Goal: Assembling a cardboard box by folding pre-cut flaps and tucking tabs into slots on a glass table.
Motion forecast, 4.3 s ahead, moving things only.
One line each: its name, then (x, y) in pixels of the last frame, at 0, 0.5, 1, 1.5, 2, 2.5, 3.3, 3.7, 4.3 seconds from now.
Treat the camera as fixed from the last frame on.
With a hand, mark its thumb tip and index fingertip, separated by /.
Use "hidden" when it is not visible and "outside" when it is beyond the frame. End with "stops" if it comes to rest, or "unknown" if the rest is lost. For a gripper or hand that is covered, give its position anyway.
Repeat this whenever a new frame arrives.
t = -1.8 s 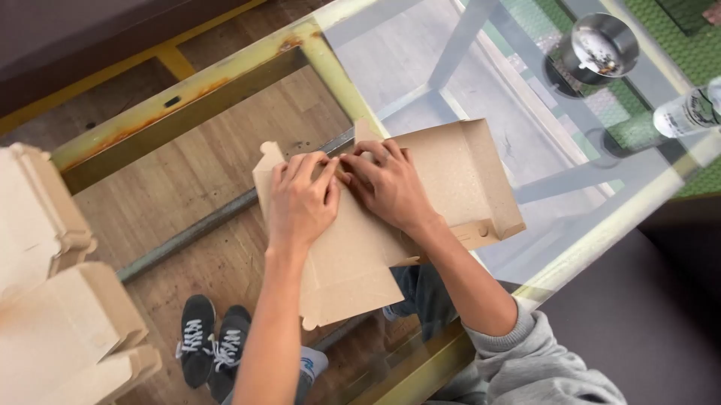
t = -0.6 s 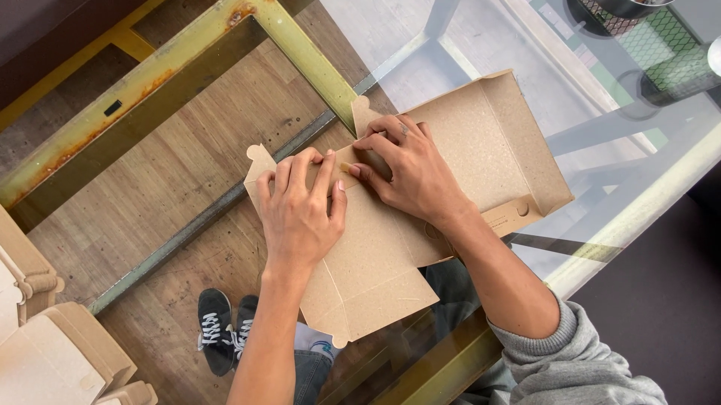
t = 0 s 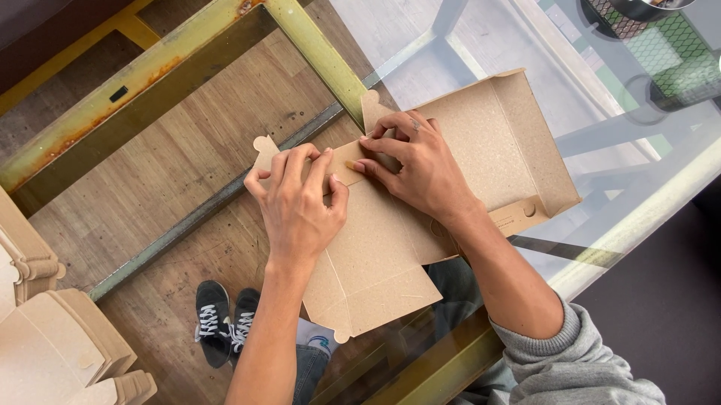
left hand: (329, 180)/(332, 156) (321, 179)/(335, 155) (303, 181)/(309, 166) (309, 181)/(319, 163) (309, 180)/(321, 158) (293, 180)/(305, 169) (295, 182)/(304, 168) (305, 184)/(315, 163) (321, 182)/(326, 163)

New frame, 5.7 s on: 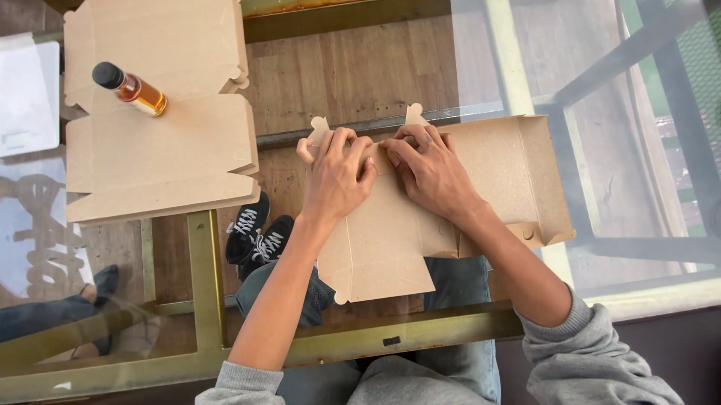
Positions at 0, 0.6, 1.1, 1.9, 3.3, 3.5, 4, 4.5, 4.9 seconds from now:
partly folded brown cardboard box: (434, 200) (420, 190) (419, 193) (426, 190) stops
left hand: (367, 161)/(369, 148) (358, 151)/(362, 145) (355, 147)/(355, 142) (360, 152)/(363, 143) (361, 153)/(355, 147) (360, 152)/(355, 146) (365, 156)/(369, 146) (349, 153)/(354, 144) (356, 154)/(360, 145)
right hand: (399, 158)/(390, 151) (385, 149)/(374, 140) (382, 148)/(385, 138) (384, 154)/(380, 136) (383, 156)/(377, 137) (384, 156)/(376, 135) (383, 156)/(382, 138) stops

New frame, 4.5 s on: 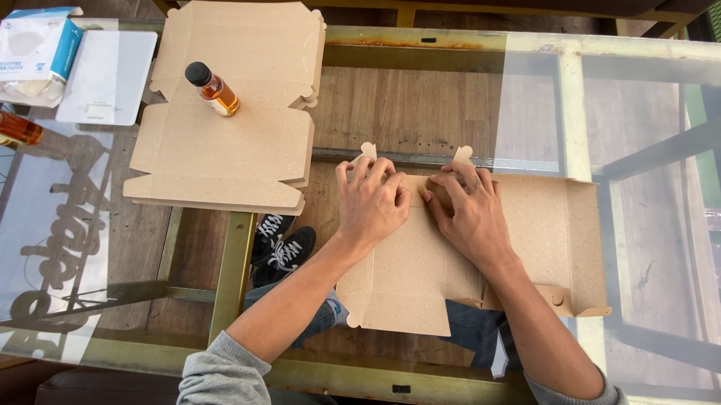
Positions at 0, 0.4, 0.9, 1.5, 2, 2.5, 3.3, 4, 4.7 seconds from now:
left hand: (396, 187)/(402, 179) (403, 190)/(408, 182) (387, 183)/(393, 179) (414, 201)/(417, 178) (397, 182)/(400, 180) (406, 189)/(404, 179) (405, 188)/(409, 177) (404, 188)/(406, 176) (387, 209)/(393, 187)
right hand: (427, 194)/(432, 180) (431, 197)/(431, 181) (427, 190)/(441, 180) (430, 195)/(428, 178) (427, 190)/(440, 180) (430, 192)/(430, 174) (429, 194)/(425, 173) (432, 197)/(430, 176) (428, 211)/(432, 192)

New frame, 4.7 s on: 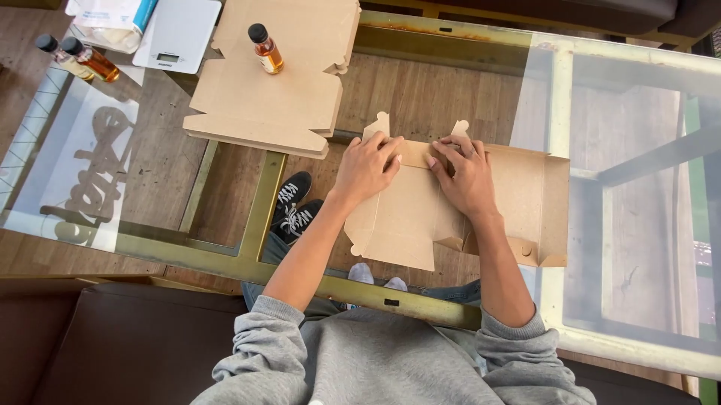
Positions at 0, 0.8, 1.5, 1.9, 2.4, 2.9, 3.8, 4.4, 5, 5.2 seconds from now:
left hand: (397, 158)/(403, 141) (393, 161)/(391, 147) (411, 177)/(412, 168) (408, 166)/(412, 166) (406, 169)/(414, 162) (413, 177)/(415, 161) (422, 181)/(419, 159) (427, 185)/(419, 149) (425, 187)/(412, 146) (425, 190)/(420, 148)
right hand: (429, 160)/(434, 146) (428, 164)/(428, 152) (415, 165)/(407, 147) (415, 162)/(414, 150) (444, 157)/(441, 154) (439, 147)/(458, 120) (443, 154)/(445, 150) (432, 162)/(431, 153) (434, 165)/(430, 154) (434, 168)/(428, 156)

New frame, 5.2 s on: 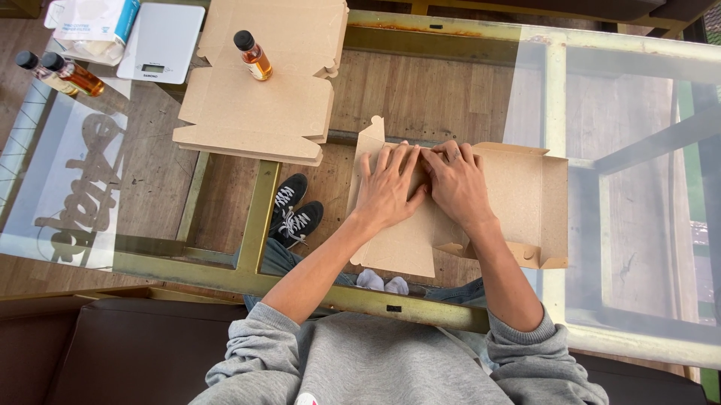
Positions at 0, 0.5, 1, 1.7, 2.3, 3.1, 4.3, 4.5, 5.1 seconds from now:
partly folded brown cardboard box: (455, 206) (454, 205) (453, 206) (453, 207) (454, 202) (455, 189) (454, 188) (452, 190) (457, 201)
left hand: (422, 192)/(416, 149) (423, 191)/(414, 151) (424, 187)/(414, 151) (433, 151)/(418, 165) (446, 160)/(448, 154) (447, 158)/(447, 158) (445, 142)/(446, 141) (430, 133)/(433, 116) (441, 143)/(423, 104)
right hand: (431, 169)/(424, 156) (429, 166)/(426, 154) (440, 162)/(433, 152) (453, 163)/(454, 159) (458, 156)/(464, 146) (462, 156)/(450, 142) (459, 147)/(456, 135) (446, 145)/(446, 138) (438, 169)/(435, 159)

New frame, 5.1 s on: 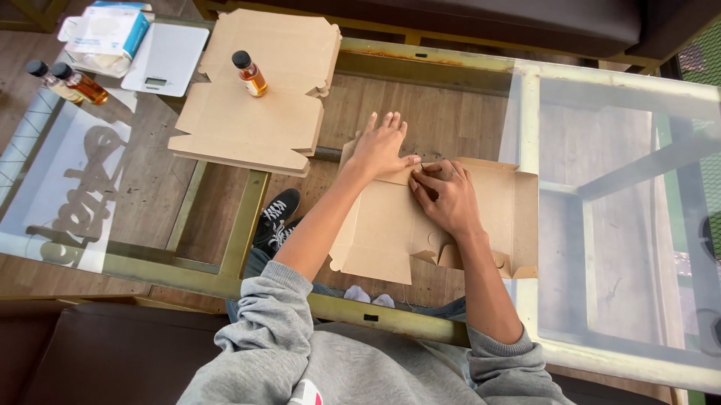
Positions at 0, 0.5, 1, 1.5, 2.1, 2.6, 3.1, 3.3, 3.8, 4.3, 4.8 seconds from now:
left hand: (419, 162)/(404, 125) (399, 161)/(402, 130) (419, 162)/(401, 130) (389, 164)/(402, 131) (401, 168)/(406, 132) (409, 199)/(404, 167) (392, 187)/(387, 171) (402, 197)/(402, 172) (403, 194)/(389, 166) (402, 195)/(386, 163) (404, 196)/(407, 167)

